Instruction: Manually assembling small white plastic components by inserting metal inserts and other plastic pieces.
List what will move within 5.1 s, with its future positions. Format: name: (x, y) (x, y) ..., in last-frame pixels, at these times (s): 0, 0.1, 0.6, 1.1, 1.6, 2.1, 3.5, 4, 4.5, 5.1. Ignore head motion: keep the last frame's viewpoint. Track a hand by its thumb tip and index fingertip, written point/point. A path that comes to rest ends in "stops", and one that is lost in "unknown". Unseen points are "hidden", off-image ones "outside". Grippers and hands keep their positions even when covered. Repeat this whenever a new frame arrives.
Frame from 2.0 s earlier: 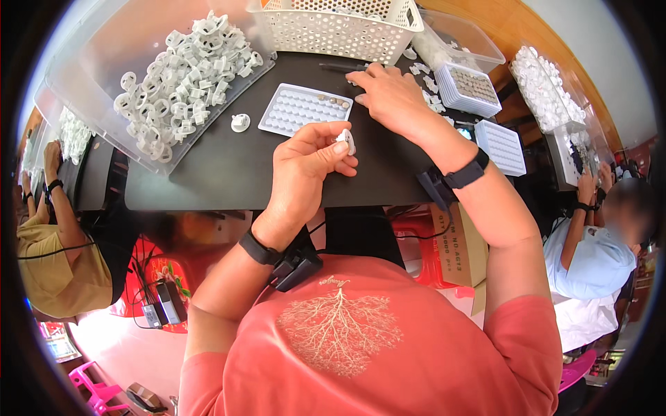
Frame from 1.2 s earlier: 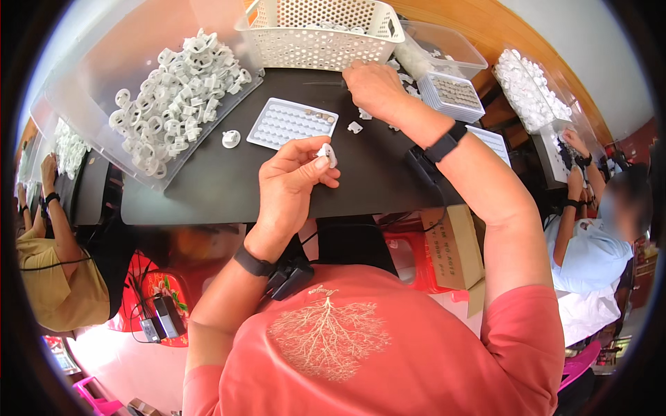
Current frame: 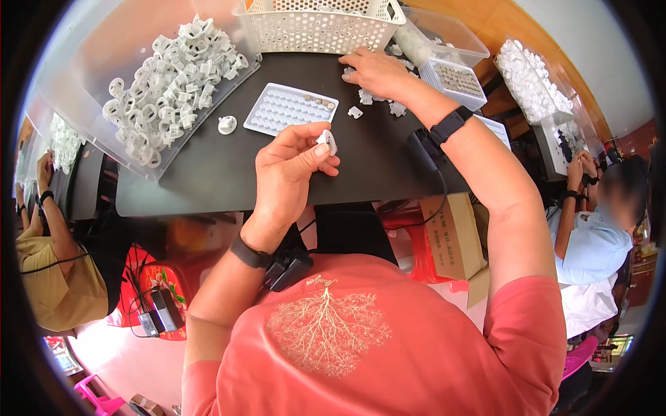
white plastic ring housing: (327, 142) (328, 143) (326, 143) (322, 141) (322, 142) (322, 141) (304, 153) (292, 115) (282, 114) (290, 127)
small white plastic cover: (355, 112) (355, 112) (360, 131) (365, 150) (369, 151) (363, 152) (348, 150) (293, 169) (269, 182) (278, 188)
left hand: (325, 144)/(327, 127) (325, 145)/(327, 128) (322, 145)/(325, 128) (314, 143)/(320, 125) (313, 144)/(319, 126) (314, 143)/(320, 124) (293, 157)/(302, 137) (278, 116)/(287, 103) (265, 116)/(277, 103) (272, 128)/(288, 111)
right hand: (346, 78)/(343, 62) (349, 89)/(346, 71) (372, 141)/(369, 137) (375, 153)/(373, 149) (378, 157)/(378, 153) (369, 160)/(371, 155) (354, 147)/(356, 144) (304, 161)/(306, 159) (273, 187)/(274, 180) (293, 178)/(295, 174)

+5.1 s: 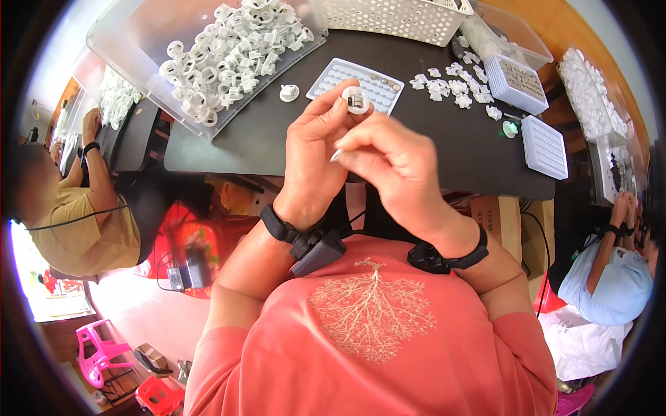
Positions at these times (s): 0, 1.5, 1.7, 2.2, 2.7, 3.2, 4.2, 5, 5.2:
white plastic ring housing: (355, 100) (363, 124) (362, 127) (370, 130) (371, 135) (367, 133) stops
small white plastic cover: (336, 156) (366, 127) (365, 131) (373, 134) (373, 139) (368, 137) stops
left hand: (337, 98)/(353, 84) (350, 120)/(368, 109) (349, 122)/(368, 112) (357, 125)/(372, 116) (355, 130)/(370, 120) (350, 128)/(367, 116) stops
right hand: (353, 149)/(355, 145) (381, 121)/(376, 125) (382, 123)/(378, 128) (383, 127)/(389, 133) (376, 128)/(374, 125) (376, 126)/(369, 121) (377, 127)/(380, 127) (382, 130)/(381, 127) (385, 129)/(385, 130)

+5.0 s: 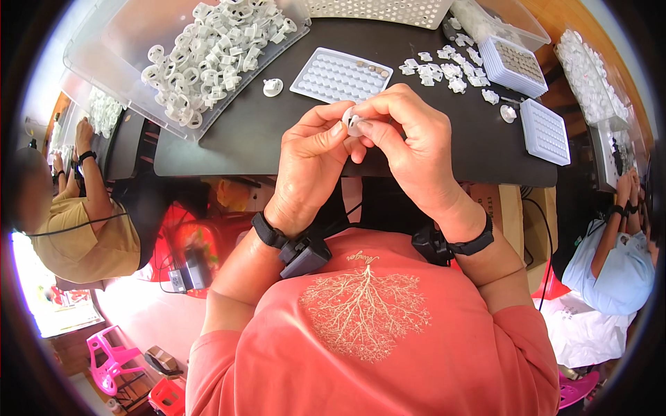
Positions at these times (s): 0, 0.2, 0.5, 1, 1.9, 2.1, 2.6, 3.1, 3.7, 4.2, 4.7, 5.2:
white plastic ring housing: (353, 122) (353, 120) (352, 120) (354, 120) (356, 123) (357, 123) (355, 121) (354, 124) outside hidden hidden hidden
white plastic ring housing: (272, 87) (272, 87) (272, 87) (272, 87) (272, 87) (272, 87) (272, 87) (272, 87) (272, 87) (270, 90) (293, 102) (356, 108)
small white plastic cover: (356, 125) (356, 125) (355, 123) (356, 124) (359, 127) (359, 126) (358, 125) (357, 129) outside hidden hidden hidden
left hand: (340, 124)/(354, 103) (338, 124)/(353, 103) (335, 124)/(353, 102) (338, 121)/(355, 103) (342, 120)/(356, 109) (345, 122)/(360, 108) (340, 119)/(356, 106) (340, 119)/(355, 108) (332, 115)/(353, 99) (252, 117)/(251, 101) (280, 101)/(293, 91) (334, 105)/(341, 102)
right hand: (369, 121)/(368, 118) (372, 120)/(372, 121) (367, 117)/(368, 120) (370, 116)/(367, 118) (370, 115)/(375, 121) (366, 126)/(378, 129) (369, 114)/(373, 113) (358, 118)/(360, 113) outside (275, 81)/(274, 79) (302, 87)/(298, 86) (369, 101)/(365, 95)

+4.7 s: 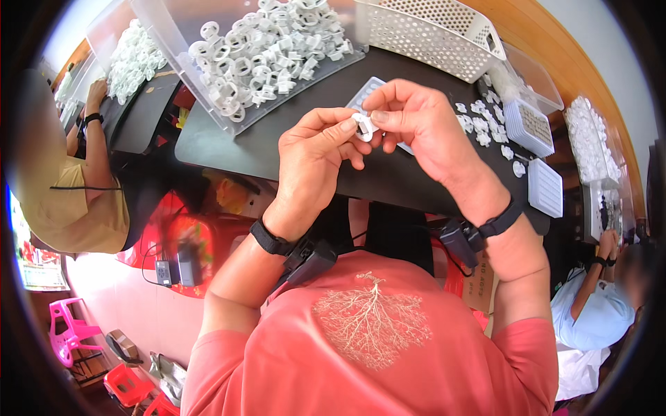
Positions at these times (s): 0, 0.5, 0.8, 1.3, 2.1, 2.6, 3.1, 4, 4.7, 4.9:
white plastic ring housing: (363, 126) (414, 146) (418, 155) (413, 166) (398, 133) (391, 132) (399, 116) (392, 146) (390, 154) (389, 151)
white button cell tray: (380, 109) (380, 109) (380, 109) (380, 109) (380, 109) (381, 104) (393, 106) stops
small metal button cell: hidden hidden hidden hidden hidden hidden (372, 175) (392, 150) (389, 156) (389, 154)
left hand: (347, 121)/(357, 114) (393, 138)/(397, 136) (401, 148)/(408, 140) (405, 169)/(409, 156) (384, 129)/(391, 125) (377, 127)/(386, 121) (382, 112)/(389, 107) (380, 143)/(388, 133) (379, 152)/(386, 144) (379, 147)/(385, 141)
right hand: (375, 115)/(368, 112) (425, 142)/(422, 136) (426, 154)/(422, 147) (419, 163)/(420, 164) (417, 101)/(408, 98) (410, 98)/(405, 95) (378, 169)/(382, 165) (406, 148)/(410, 149) (392, 154)/(398, 150) (394, 153)/(400, 150)

